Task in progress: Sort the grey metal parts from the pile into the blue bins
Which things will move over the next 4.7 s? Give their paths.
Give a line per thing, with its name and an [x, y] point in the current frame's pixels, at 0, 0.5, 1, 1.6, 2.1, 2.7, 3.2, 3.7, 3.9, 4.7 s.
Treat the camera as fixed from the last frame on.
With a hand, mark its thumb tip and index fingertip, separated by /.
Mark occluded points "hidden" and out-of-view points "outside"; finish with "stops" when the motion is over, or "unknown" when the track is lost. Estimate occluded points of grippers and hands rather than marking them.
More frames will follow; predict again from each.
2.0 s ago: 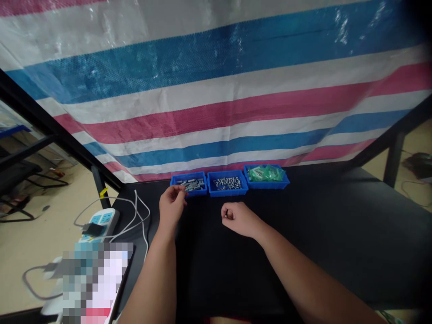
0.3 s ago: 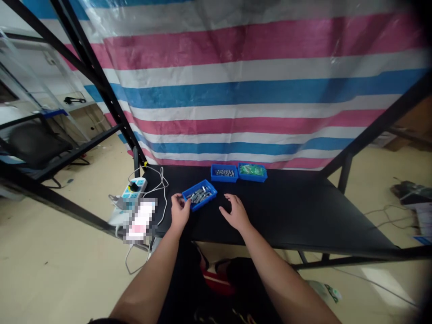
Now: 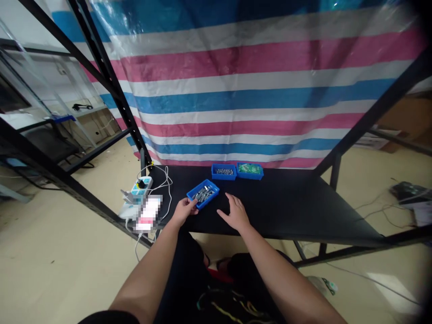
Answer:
blue plastic bin: [203, 193] [209, 193] [212, 190] [213, 188] [213, 188] [211, 187] [209, 184] [199, 181] [189, 173] [188, 171]
left hand: [198, 199]/[192, 204] [205, 200]/[199, 206] [209, 199]/[205, 201] [212, 202]/[206, 201] [213, 203]/[203, 189] [208, 200]/[200, 189] [206, 199]/[198, 189] [201, 193]/[189, 188] [195, 186]/[181, 182] [185, 173]/[176, 173]
right hand: [220, 209]/[226, 192] [215, 213]/[223, 191] [213, 212]/[224, 191] [210, 207]/[224, 186] [211, 205]/[222, 185] [208, 204]/[222, 185] [207, 205]/[217, 187] stops

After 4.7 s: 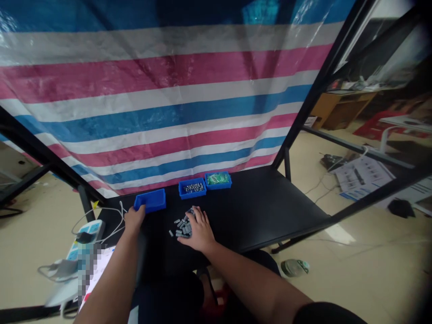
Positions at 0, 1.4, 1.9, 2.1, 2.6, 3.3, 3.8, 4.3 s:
blue plastic bin: [192, 188] [189, 196] [213, 205] [221, 207] [220, 207] [207, 212] [198, 215] [196, 215]
left hand: [146, 204]/[136, 206] [181, 205]/[180, 204] [198, 228]/[194, 210] [201, 240]/[195, 218] [197, 235]/[189, 215] [197, 236]/[184, 214] stops
right hand: [179, 241]/[186, 214] [203, 214]/[210, 206] [221, 207]/[226, 197] [227, 208]/[233, 200] [225, 210]/[236, 198] [212, 217]/[221, 201] [201, 223]/[206, 206] [199, 223]/[200, 208]

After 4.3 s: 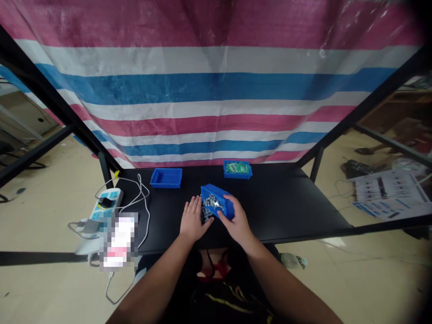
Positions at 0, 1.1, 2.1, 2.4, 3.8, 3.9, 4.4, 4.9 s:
blue plastic bin: [217, 202] [219, 198] [221, 179] [207, 170] stops
blue plastic bin: [238, 170] [238, 170] [238, 170] [238, 170] [243, 184] [248, 191] [240, 234] [233, 227]
left hand: [212, 218]/[202, 198] [211, 217]/[203, 198] [210, 217]/[203, 197] [210, 216]/[203, 197] [211, 219]/[201, 199] [211, 220]/[200, 199] [220, 246]/[211, 223] [228, 236]/[220, 217]
right hand: [220, 211]/[223, 196] [222, 209]/[221, 197] [225, 188]/[228, 172] [213, 178]/[222, 163] [237, 194]/[244, 192] [241, 202]/[248, 201] [241, 259]/[249, 256] [256, 229]/[240, 221]

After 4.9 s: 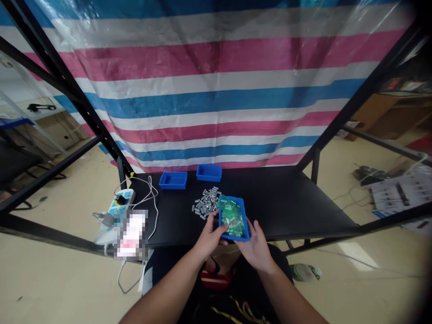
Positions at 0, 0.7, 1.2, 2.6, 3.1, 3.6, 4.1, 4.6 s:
blue plastic bin: [233, 218] [236, 202] [224, 195] [245, 182] [249, 175] [245, 171] [239, 173] [234, 173]
left hand: [228, 223]/[220, 211] [217, 218]/[208, 196] [219, 223]/[201, 194] [214, 216]/[199, 194] [213, 216]/[201, 195] [214, 217]/[201, 195] [203, 207]/[200, 195] [186, 187]/[189, 174]
right hand: [253, 219]/[239, 213] [248, 202]/[239, 198] [225, 197]/[231, 189] [245, 185]/[252, 181] [254, 178]/[257, 174] [251, 176]/[256, 171] [246, 182]/[248, 174] [244, 184]/[243, 174]

